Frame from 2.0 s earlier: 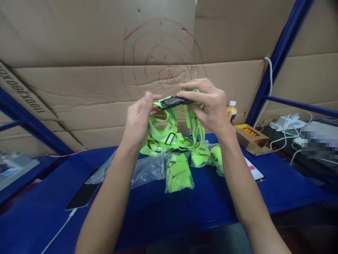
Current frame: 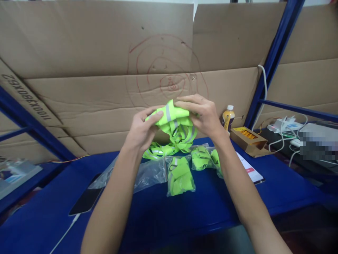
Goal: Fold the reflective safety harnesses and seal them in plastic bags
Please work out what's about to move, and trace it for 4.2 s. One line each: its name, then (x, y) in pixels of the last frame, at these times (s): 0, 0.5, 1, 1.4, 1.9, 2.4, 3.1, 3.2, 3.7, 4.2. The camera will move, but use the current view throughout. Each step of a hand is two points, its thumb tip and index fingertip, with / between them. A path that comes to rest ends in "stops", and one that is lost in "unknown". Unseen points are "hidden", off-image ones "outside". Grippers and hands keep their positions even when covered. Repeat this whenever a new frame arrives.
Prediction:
neon green reflective harness: (172, 120) (175, 122) (176, 123) (166, 129) (173, 121) (181, 126) (173, 126) (173, 125) (177, 124) (164, 119)
left hand: (166, 113)/(169, 110) (177, 124)/(175, 114) (163, 110)/(175, 109) (164, 114)/(164, 114) (177, 124)/(171, 113) (182, 126)/(182, 110) (164, 114)/(164, 114) (162, 114)/(164, 110) (177, 119)/(172, 108) (160, 114)/(157, 107)
right hand: (186, 114)/(173, 108) (178, 125)/(175, 110) (179, 120)/(174, 107) (172, 121)/(162, 114) (176, 122)/(176, 100) (178, 120)/(178, 118) (174, 127)/(174, 116) (175, 124)/(174, 113) (176, 114)/(178, 105) (181, 105)/(168, 97)

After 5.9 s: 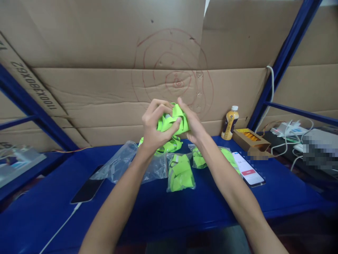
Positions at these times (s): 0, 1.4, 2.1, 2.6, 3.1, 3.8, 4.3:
neon green reflective harness: (173, 122) (167, 125) (173, 125) (189, 114) (183, 120) (180, 123) (177, 126)
clear plastic zip bag: (153, 167) (153, 167) (153, 167) (158, 166) (164, 127) (153, 132) (162, 136)
left hand: (182, 120)/(173, 118) (167, 110)/(168, 119) (158, 112)/(168, 105) (164, 179)/(168, 146) (171, 139)/(166, 109) (179, 134)/(171, 109) (184, 144)/(175, 110)
right hand: (176, 97)/(168, 107) (170, 107)/(163, 110) (164, 117)/(168, 112) (186, 106)/(190, 107) (177, 115)/(179, 108) (171, 117)/(175, 116) (171, 119)/(173, 117)

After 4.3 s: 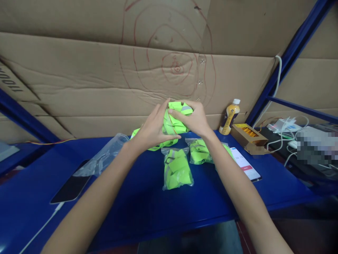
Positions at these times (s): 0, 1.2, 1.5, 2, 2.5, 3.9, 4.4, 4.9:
neon green reflective harness: (176, 119) (169, 129) (175, 123) (165, 128) (173, 127) (172, 127) (170, 119) (162, 119)
clear plastic zip bag: (158, 131) (148, 142) (160, 135) (152, 136) (159, 136) (151, 141) (148, 140) (138, 138)
left hand: (182, 140)/(173, 100) (178, 144)/(169, 103) (182, 140)/(175, 115) (173, 143)/(166, 120) (175, 150)/(173, 122) (177, 152)/(169, 108) (176, 133)/(166, 124) (167, 132)/(160, 109)
right hand: (169, 111)/(171, 108) (162, 122)/(164, 124) (172, 109)/(174, 114) (161, 115)/(168, 126) (165, 130)/(176, 127) (170, 144)/(177, 126) (164, 139)/(159, 107) (153, 133)/(165, 120)

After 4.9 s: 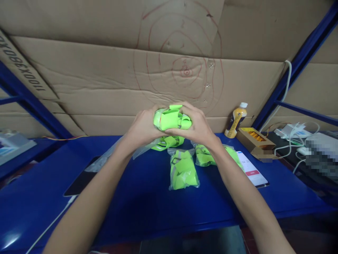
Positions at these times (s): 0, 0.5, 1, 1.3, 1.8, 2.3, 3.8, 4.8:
neon green reflective harness: (172, 119) (170, 120) (180, 127) (177, 128) (181, 128) (179, 123) (169, 132) (173, 129)
clear plastic zip bag: (151, 137) (148, 137) (154, 131) (164, 133) (161, 146) (162, 144) (163, 145) (167, 136)
left hand: (176, 132)/(169, 110) (175, 133)/(168, 111) (174, 137)/(178, 107) (183, 141)/(177, 106) (186, 142)/(182, 131) (186, 139)/(182, 124) (182, 135)/(181, 113) (181, 120)/(178, 110)
right hand: (164, 133)/(175, 121) (163, 134)/(167, 117) (172, 136)/(183, 131) (172, 136)/(177, 131) (178, 132)/(191, 132) (187, 137)/(177, 120) (175, 136)/(183, 142) (180, 117)/(176, 116)

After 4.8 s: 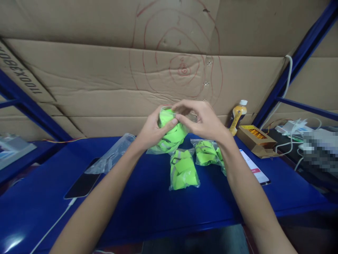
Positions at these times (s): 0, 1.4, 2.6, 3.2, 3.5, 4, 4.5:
neon green reflective harness: (171, 129) (177, 131) (176, 141) stops
clear plastic zip bag: (165, 136) (177, 130) (174, 140) stops
left hand: (179, 120)/(176, 110) (165, 107)/(170, 113) (173, 113)/(173, 125) (175, 116)/(176, 122) (178, 118)/(175, 121) (182, 121)/(179, 123) (180, 120)/(175, 122)
right hand: (178, 117)/(174, 116) (178, 108)/(189, 114) (172, 125)/(179, 127) (171, 123)/(181, 125) (175, 125)/(181, 127) (176, 124)/(182, 126) (177, 126)/(184, 128)

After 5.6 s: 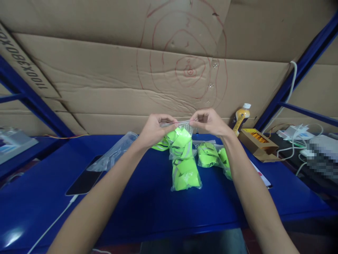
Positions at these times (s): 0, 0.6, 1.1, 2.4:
left hand: (182, 126)/(179, 126) (183, 126)/(181, 127) (184, 126)/(180, 126) (179, 120)/(175, 121)
right hand: (188, 127)/(191, 125) (187, 129)/(190, 125) (182, 127)/(185, 127) (186, 120)/(191, 122)

